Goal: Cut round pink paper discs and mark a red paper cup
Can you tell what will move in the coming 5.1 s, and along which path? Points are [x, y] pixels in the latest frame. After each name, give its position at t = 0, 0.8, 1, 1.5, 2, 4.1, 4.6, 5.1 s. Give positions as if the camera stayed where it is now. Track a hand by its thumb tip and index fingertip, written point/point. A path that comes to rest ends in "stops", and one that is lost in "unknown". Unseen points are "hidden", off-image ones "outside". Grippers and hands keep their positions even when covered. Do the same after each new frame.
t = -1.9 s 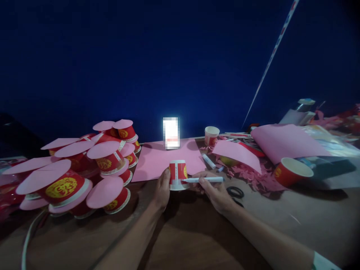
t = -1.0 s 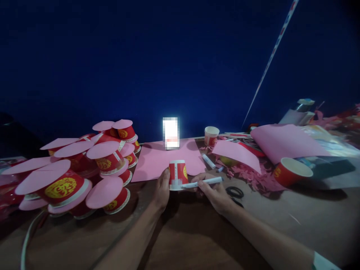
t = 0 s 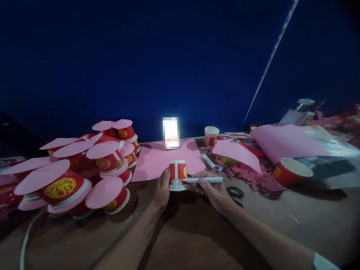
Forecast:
right hand: [200, 179]/[195, 178] [199, 179]/[194, 179] [199, 179]/[194, 181] [199, 179]/[194, 182] [198, 180]/[193, 182] [196, 183]/[191, 172] [193, 186]/[188, 171] [195, 184]/[190, 171]

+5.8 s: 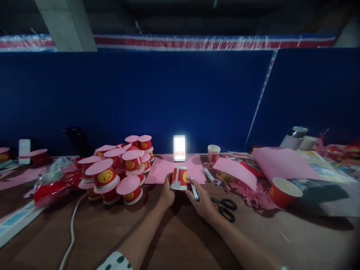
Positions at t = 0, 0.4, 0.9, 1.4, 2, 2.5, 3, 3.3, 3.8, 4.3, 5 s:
red paper cup with gold emblem: [179, 178] [181, 178] [183, 176] [182, 176] [182, 174] [181, 175] [182, 178] [181, 179] [179, 180] [182, 185] [183, 185]
left hand: [178, 182]/[176, 173] [182, 186]/[178, 173] [187, 190]/[180, 172] [186, 187]/[180, 172] [185, 185]/[179, 171] [185, 186]/[176, 170] [175, 176]/[177, 174] [174, 176]/[177, 171] [172, 175]/[179, 174] [175, 177]/[181, 175] [177, 178]/[183, 175]
right hand: [188, 191]/[188, 177] [190, 190]/[189, 176] [191, 188]/[190, 177] [191, 189]/[190, 176] [192, 189]/[190, 176] [191, 188]/[190, 176] [192, 188]/[191, 176] [192, 189]/[190, 177] [194, 187]/[191, 178] stops

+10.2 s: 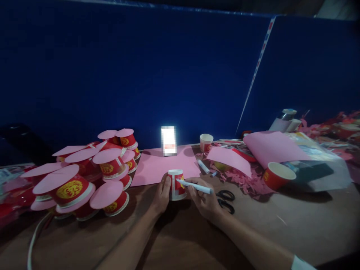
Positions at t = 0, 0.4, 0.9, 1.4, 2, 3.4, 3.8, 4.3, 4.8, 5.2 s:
red paper cup with gold emblem: [177, 184] [177, 184] [175, 184] [177, 185] [176, 184] [172, 174] [173, 174] [176, 177] stops
white marker pen: [195, 187] [195, 187] [197, 185] [196, 185] [197, 184] [196, 184] [201, 181] [197, 184] stops
left hand: [170, 177]/[175, 173] [169, 176]/[174, 173] [168, 176]/[174, 173] [169, 176]/[174, 172] [169, 176]/[174, 173] [165, 174]/[167, 169] [166, 174]/[170, 171] [172, 177]/[173, 173] stops
right hand: [190, 187]/[186, 182] [190, 188]/[186, 184] [192, 184]/[188, 183] [191, 186]/[187, 182] [193, 183]/[188, 181] [191, 182]/[187, 173] [196, 181]/[191, 171] [194, 184]/[188, 176] stops

